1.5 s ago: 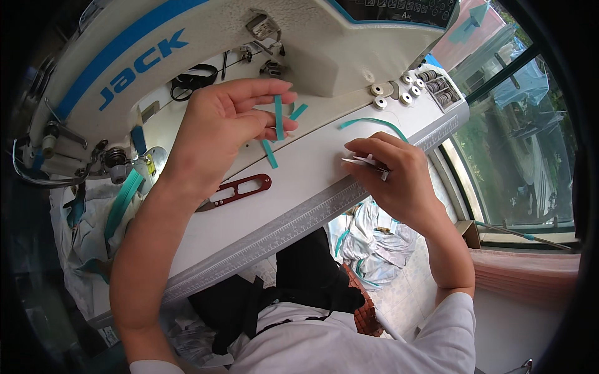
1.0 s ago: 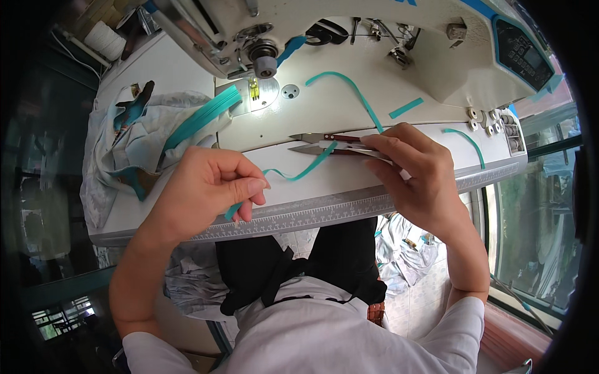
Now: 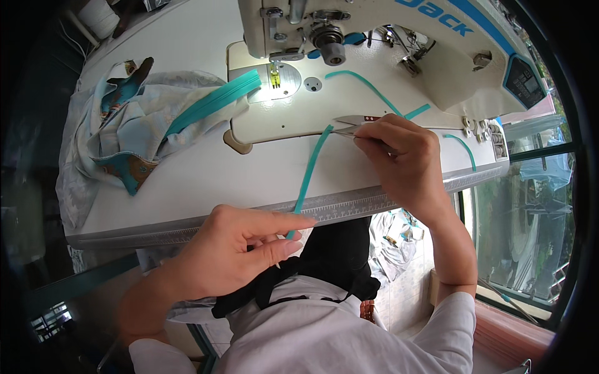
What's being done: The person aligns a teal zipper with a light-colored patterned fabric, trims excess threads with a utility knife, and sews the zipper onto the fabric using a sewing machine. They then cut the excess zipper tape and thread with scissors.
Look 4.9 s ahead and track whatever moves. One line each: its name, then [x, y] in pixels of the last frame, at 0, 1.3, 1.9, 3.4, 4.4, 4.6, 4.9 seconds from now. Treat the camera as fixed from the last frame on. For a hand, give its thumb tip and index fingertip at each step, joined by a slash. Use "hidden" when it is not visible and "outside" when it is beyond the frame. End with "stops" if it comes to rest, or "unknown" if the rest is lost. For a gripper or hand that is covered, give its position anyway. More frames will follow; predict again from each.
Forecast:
long teal fabric strip: [307, 180] [292, 160] [290, 159] [296, 155] [296, 155] [297, 155] [290, 145]
metal tweezers: [350, 134] [303, 101] [301, 100] [303, 89] stops
left hand: [287, 229]/[295, 214] [268, 168]/[277, 114] [269, 177]/[281, 124] [267, 161]/[282, 109] stops
right hand: [365, 143]/[363, 137] [320, 102]/[327, 100] [318, 102]/[325, 101] [332, 105]/[337, 103] [322, 98]/[320, 88] stops

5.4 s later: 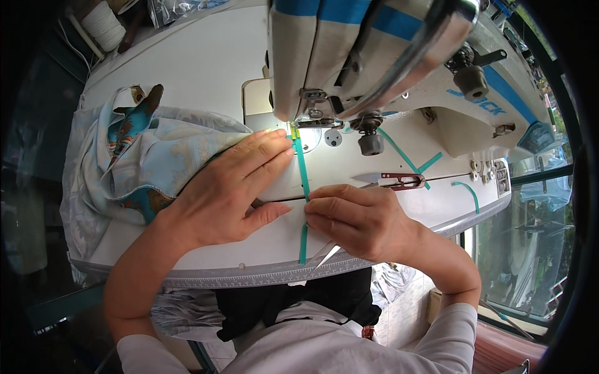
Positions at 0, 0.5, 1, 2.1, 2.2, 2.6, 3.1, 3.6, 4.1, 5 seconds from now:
long teal fabric strip: [307, 196] [310, 188] [305, 186] [304, 178] [304, 179] [301, 176] [301, 172] [299, 171] [300, 167] [300, 163]
metal tweezers: [328, 254] [333, 254] [325, 252] [312, 242] [311, 243] [305, 239] [303, 238] [306, 238] [305, 235] [315, 236]
left hand: [278, 208]/[293, 152] [279, 210]/[292, 153] [262, 199]/[300, 153] [265, 197]/[299, 150] [264, 197]/[298, 149] [262, 194]/[295, 146] [263, 191]/[291, 144] [271, 187]/[286, 141] [271, 184]/[288, 137] [272, 183]/[282, 133]
right hand: [326, 226]/[320, 215] [325, 209]/[325, 202] [321, 217]/[316, 207] [317, 213]/[308, 201] [317, 213]/[308, 200] [312, 202]/[309, 196] [311, 204]/[307, 193] [314, 206]/[304, 192] [313, 207]/[302, 188] [301, 204]/[305, 190]

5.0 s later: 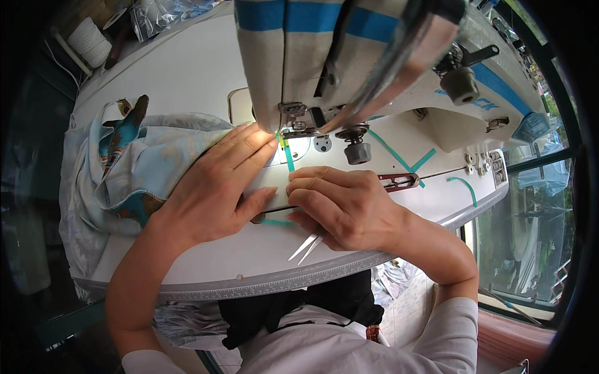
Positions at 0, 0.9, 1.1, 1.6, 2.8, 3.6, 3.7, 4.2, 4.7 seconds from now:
long teal fabric strip: [292, 170] [292, 192] [292, 192] [293, 188] [258, 257] [273, 251] [257, 255] [265, 261] [272, 258]
metal tweezers: [308, 246] [317, 253] [391, 146] [407, 165] stops
light patterned fabric with teal zipper: [140, 166] [128, 175] [127, 177] [126, 173] [101, 234] [116, 221] [105, 236] [116, 227] [120, 247]
red-handled thread snips: [397, 181] [397, 181] [397, 181] [369, 198] [282, 274] [375, 187] stops
large black scissors: hidden hidden hidden hidden hidden hidden hidden [419, 232] [356, 285]
left hand: [265, 191]/[273, 141] [268, 180]/[267, 136] [264, 154]/[263, 138] [259, 118]/[255, 121] [233, 234]/[232, 214] [250, 225]/[252, 217] [237, 233]/[241, 223] [253, 250]/[270, 218] [250, 291]/[290, 229]
right hand: [295, 211]/[299, 197] [320, 193]/[328, 184] [386, 142]/[391, 124] [393, 190]/[387, 172] [294, 258]/[298, 243] [364, 79]/[365, 67] [349, 77]/[350, 66] [431, 274]/[411, 234] [389, 327]/[371, 276]

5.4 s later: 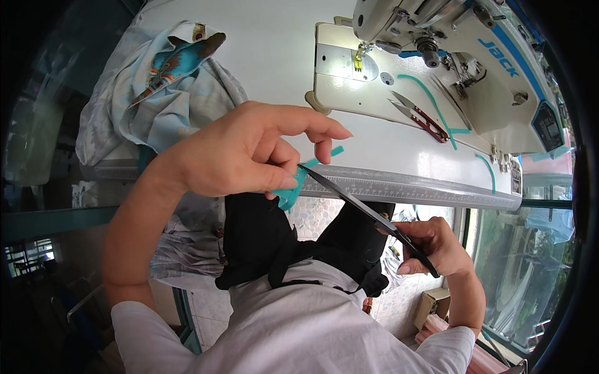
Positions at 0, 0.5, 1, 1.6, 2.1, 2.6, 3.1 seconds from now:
long teal fabric strip: [309, 165] [288, 163] [288, 164] [290, 167] [290, 167] [373, 130] [412, 115]
light patterned fabric with teal zipper: [167, 98] [165, 82] [164, 79] [163, 80] [155, 84] [162, 83] [151, 95]
large black scissors: [379, 221] [398, 204] [389, 186] [428, 166] [437, 71] [443, 72] [443, 72]
left hand: [281, 184]/[342, 134] [299, 118]/[353, 98] [302, 106]/[350, 92] [299, 75]/[326, 54] [285, 95]/[309, 68] [211, 125]/[204, 114] [176, 144]/[170, 132]
right hand: [396, 277]/[386, 228] [404, 260]/[401, 212] [401, 242]/[400, 199] [429, 221]/[428, 190] [433, 77]/[437, 67] [366, 196]/[391, 134] [263, 125]/[275, 114]

